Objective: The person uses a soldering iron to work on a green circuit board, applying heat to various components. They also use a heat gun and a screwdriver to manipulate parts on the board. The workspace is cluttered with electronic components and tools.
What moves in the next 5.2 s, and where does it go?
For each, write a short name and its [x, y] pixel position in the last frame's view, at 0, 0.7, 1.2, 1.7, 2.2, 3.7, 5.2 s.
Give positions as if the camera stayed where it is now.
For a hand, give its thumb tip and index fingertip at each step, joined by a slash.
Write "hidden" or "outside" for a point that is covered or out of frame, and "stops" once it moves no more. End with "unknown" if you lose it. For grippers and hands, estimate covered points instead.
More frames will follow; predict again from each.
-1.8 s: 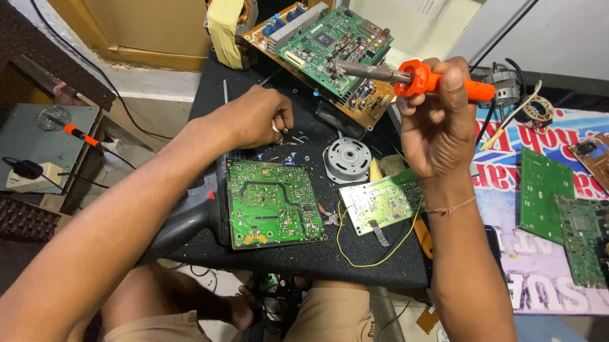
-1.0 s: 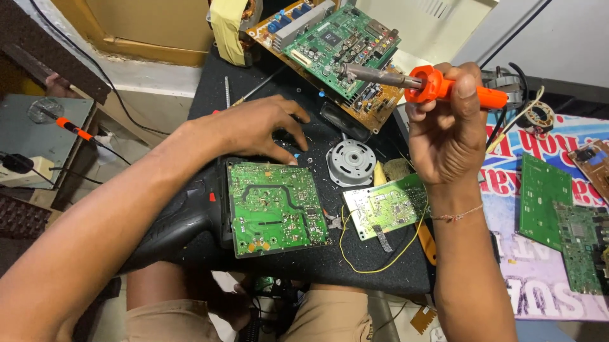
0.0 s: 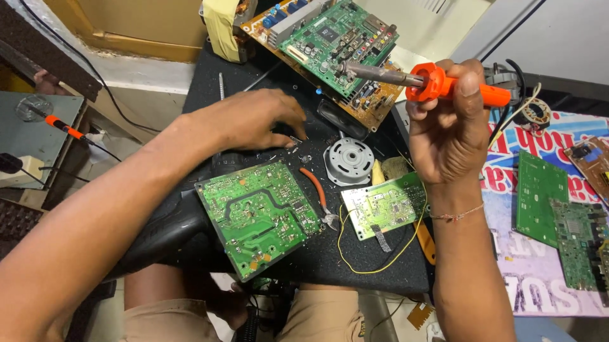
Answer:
orange-handled soldering iron: [428, 84] [423, 84] [424, 87] [425, 84] [423, 85] [417, 88] [425, 87]
left hand: [289, 148]/[302, 138] [261, 171]/[309, 113] [258, 176]/[288, 110] [270, 160]/[285, 109] [260, 177]/[287, 119] [275, 149]/[296, 118] [269, 155]/[271, 147]
right hand: [466, 80]/[453, 78] [458, 79]/[450, 80] [459, 81]/[454, 84] [458, 80]/[459, 90] [456, 79]/[453, 86] [446, 82]/[447, 93] [456, 83]/[457, 95]

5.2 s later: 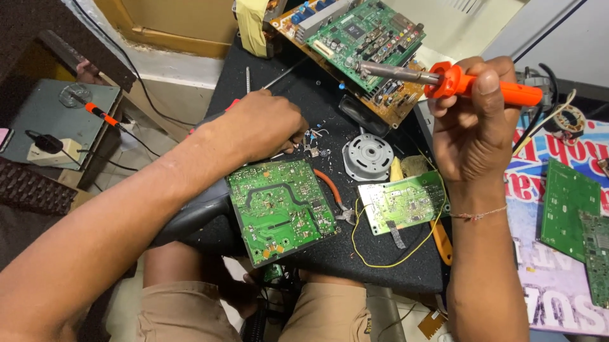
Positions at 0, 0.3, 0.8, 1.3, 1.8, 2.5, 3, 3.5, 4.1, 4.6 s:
orange-handled soldering iron: [449, 81] [445, 81] [443, 80] [436, 82] [419, 88] [416, 89] [417, 88] [414, 91] [422, 88] [408, 99]
square green circuit board with black trace: [283, 210] [283, 210] [283, 210] [283, 210] [283, 210] [283, 210] [279, 206] [280, 205] [287, 215] [315, 223]
left hand: [290, 147]/[291, 139] [290, 142]/[286, 135] [294, 121]/[285, 120] [260, 137]/[249, 138] [206, 219]/[221, 207] [237, 251]/[248, 237] [241, 250]/[256, 246] [246, 248]/[259, 254] [246, 247]/[250, 275] [277, 254]/[293, 259]
right hand: [481, 76]/[482, 90] [480, 73]/[479, 84] [475, 75]/[476, 91] [466, 78]/[467, 87] [446, 82]/[451, 89] [443, 84]/[451, 90] [445, 81]/[451, 87] [440, 83]/[449, 90] [452, 84]/[458, 88] [437, 93]/[440, 89]

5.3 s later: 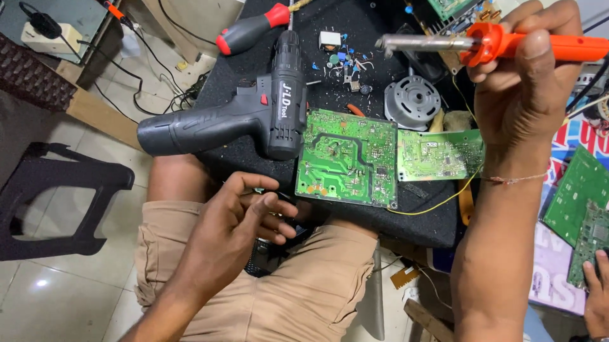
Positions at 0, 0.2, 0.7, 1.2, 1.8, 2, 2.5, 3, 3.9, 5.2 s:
orange-handled soldering iron: [487, 45] [471, 61] [425, 105] [418, 100] [435, 84] [436, 84] [449, 81] [455, 102] [440, 102] [430, 107]
square green circuit board with black trace: [348, 158] [348, 158] [348, 158] [348, 158] [352, 156] [351, 155] [351, 149] [361, 167] stops
left hand: [269, 195]/[274, 191] [282, 188]/[288, 193] [291, 177]/[288, 166] [302, 174]/[302, 172] [302, 188]/[304, 189] [303, 186]/[305, 184] [303, 180]/[302, 178] [312, 190]/[313, 192] [335, 165]/[340, 154] [342, 154]/[349, 155]
right hand: [532, 38]/[528, 29] [513, 51]/[508, 42] [432, 103]/[433, 88] [423, 118]/[433, 92] [446, 99]/[458, 73] [446, 99]/[457, 73] [470, 91]/[470, 66] [471, 110]/[465, 89] [456, 97]/[434, 92] [441, 103]/[427, 97]

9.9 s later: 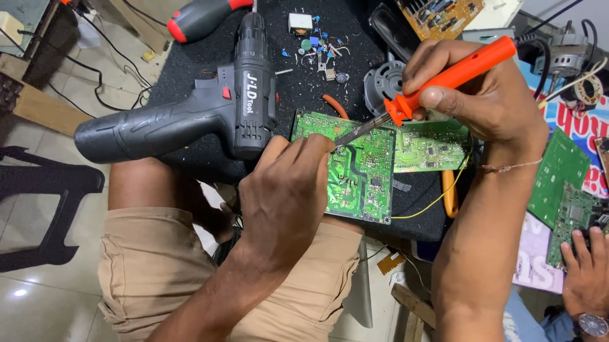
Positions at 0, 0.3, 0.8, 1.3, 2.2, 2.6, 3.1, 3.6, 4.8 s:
orange-handled soldering iron: [418, 99] [417, 99] [418, 99] [418, 98] [418, 96] [423, 97] [422, 98] [419, 97] [426, 89]
left hand: [319, 152]/[326, 154] [322, 152]/[325, 155] [317, 152]/[325, 156] [316, 150]/[326, 153] [319, 152]/[324, 153] [319, 149]/[324, 154] [314, 147]/[326, 157] [298, 156]/[322, 162] [303, 149]/[324, 155]
right hand: [424, 98]/[411, 89] [423, 97]/[411, 90] [425, 97]/[411, 90] [425, 95]/[412, 90] [426, 93]/[413, 85] [429, 94]/[417, 87] [428, 96]/[416, 88] [427, 95]/[414, 88] [434, 85]/[422, 79]

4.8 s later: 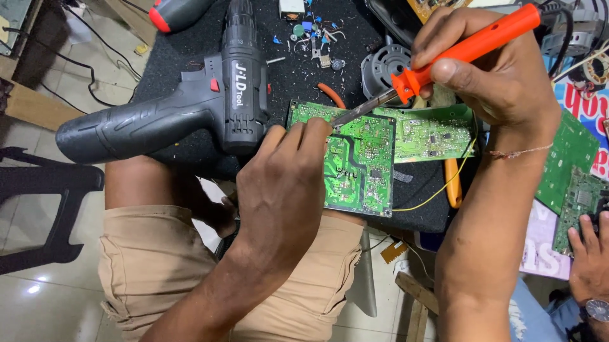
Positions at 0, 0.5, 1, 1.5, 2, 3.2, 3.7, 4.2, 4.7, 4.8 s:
orange-handled soldering iron: [426, 73] [428, 74] [433, 67] [438, 58] [438, 58] [441, 55] [451, 34] [466, 23] [474, 16] [477, 14]
square green circuit board with black trace: [341, 158] [341, 158] [341, 158] [341, 158] [341, 158] [341, 158] [341, 158] [347, 159] [364, 166] [366, 165]
left hand: [297, 142]/[319, 148] [309, 138]/[322, 145] [307, 140]/[323, 145] [316, 137]/[323, 140] [312, 139]/[325, 139] [321, 144]/[330, 142] [276, 207]/[275, 228] [302, 201]/[303, 226] [311, 202]/[314, 222] [315, 206]/[311, 221]
right hand: [434, 69]/[422, 63] [435, 71]/[422, 62] [441, 61]/[431, 54] [447, 54]/[434, 43] [446, 52]/[433, 43] [451, 50]/[436, 41] [462, 23]/[450, 20] [478, 14]/[466, 12] [490, 3]/[476, 4] [492, 2]/[481, 3]

